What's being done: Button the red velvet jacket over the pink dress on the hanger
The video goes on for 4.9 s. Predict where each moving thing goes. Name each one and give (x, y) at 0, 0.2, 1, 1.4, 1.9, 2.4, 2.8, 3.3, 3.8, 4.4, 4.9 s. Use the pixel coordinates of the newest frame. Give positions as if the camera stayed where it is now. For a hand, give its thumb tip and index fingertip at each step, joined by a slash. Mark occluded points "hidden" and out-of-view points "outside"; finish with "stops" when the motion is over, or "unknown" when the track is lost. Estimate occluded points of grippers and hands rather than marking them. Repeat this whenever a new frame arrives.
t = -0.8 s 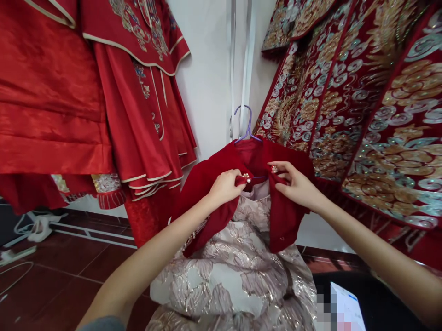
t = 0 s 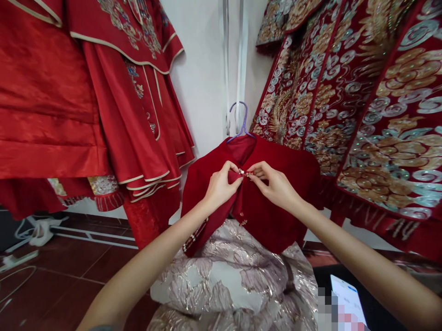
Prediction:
left hand: (240, 179)/(240, 172) (239, 179)/(243, 172) (246, 178)/(247, 175) (247, 177)/(250, 178) (242, 179)/(243, 184) (243, 185)/(247, 188) (231, 208)/(233, 199) (223, 205)/(216, 196) (223, 207)/(218, 198) (220, 200)/(221, 197) (224, 201)/(226, 195)
right hand: (251, 177)/(249, 174) (253, 177)/(249, 174) (251, 176)/(253, 173) (251, 177)/(254, 166) (240, 211)/(253, 190) (267, 206)/(270, 199) (234, 204)/(233, 201) (231, 200)/(227, 198) stops

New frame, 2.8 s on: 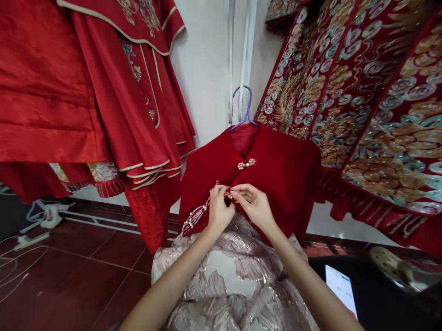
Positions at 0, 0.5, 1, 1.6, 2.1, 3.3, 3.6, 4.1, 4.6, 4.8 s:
left hand: (230, 198)/(232, 189) (222, 195)/(215, 186) (222, 197)/(217, 187) (219, 189)/(220, 187) (223, 191)/(225, 184) (205, 195)/(203, 193) (202, 200)/(205, 200) (214, 206)/(214, 203) (220, 212)/(218, 207) (220, 213)/(217, 207)
right hand: (233, 194)/(232, 191) (230, 190)/(226, 188) (231, 190)/(226, 187) (231, 189)/(226, 187) (230, 187)/(225, 184) (249, 209)/(247, 206) (247, 212)/(245, 207) (242, 216)/(241, 212) (236, 215)/(235, 212) (227, 208)/(226, 204)

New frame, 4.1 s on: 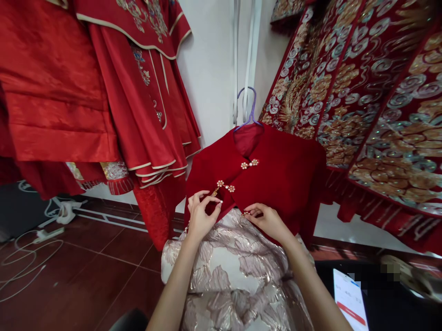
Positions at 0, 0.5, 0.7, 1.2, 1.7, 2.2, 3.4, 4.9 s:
left hand: (219, 204)/(219, 202) (224, 211)/(223, 206) (224, 212)/(222, 206) (225, 210)/(224, 206) (223, 210)/(224, 206) (222, 210)/(225, 206) (232, 212)/(229, 210) (254, 166)/(254, 166)
right hand: (247, 215)/(246, 211) (240, 213)/(239, 210) (231, 207)/(230, 202) (229, 205)/(225, 202) (229, 206)/(226, 204) (254, 197)/(252, 195) (238, 218)/(242, 215) (278, 218)/(286, 215)

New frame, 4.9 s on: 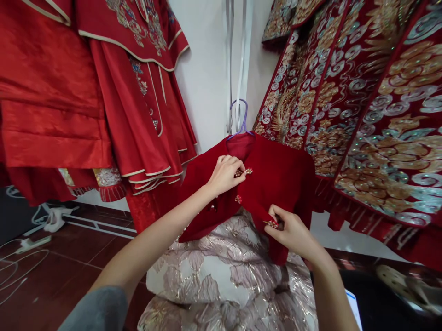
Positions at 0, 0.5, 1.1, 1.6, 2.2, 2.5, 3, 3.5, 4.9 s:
pink brocade dress: (233, 258) (233, 258) (233, 258) (233, 258) (233, 258) (233, 258) (228, 248) stops
red velvet jacket: (249, 188) (247, 187) (247, 159) (245, 161) (244, 168) (244, 170) (195, 208) stops
right hand: (269, 227)/(276, 224) (240, 201)/(245, 182) (257, 171)/(277, 160) (278, 154)/(293, 147) (289, 136)/(305, 141) unknown

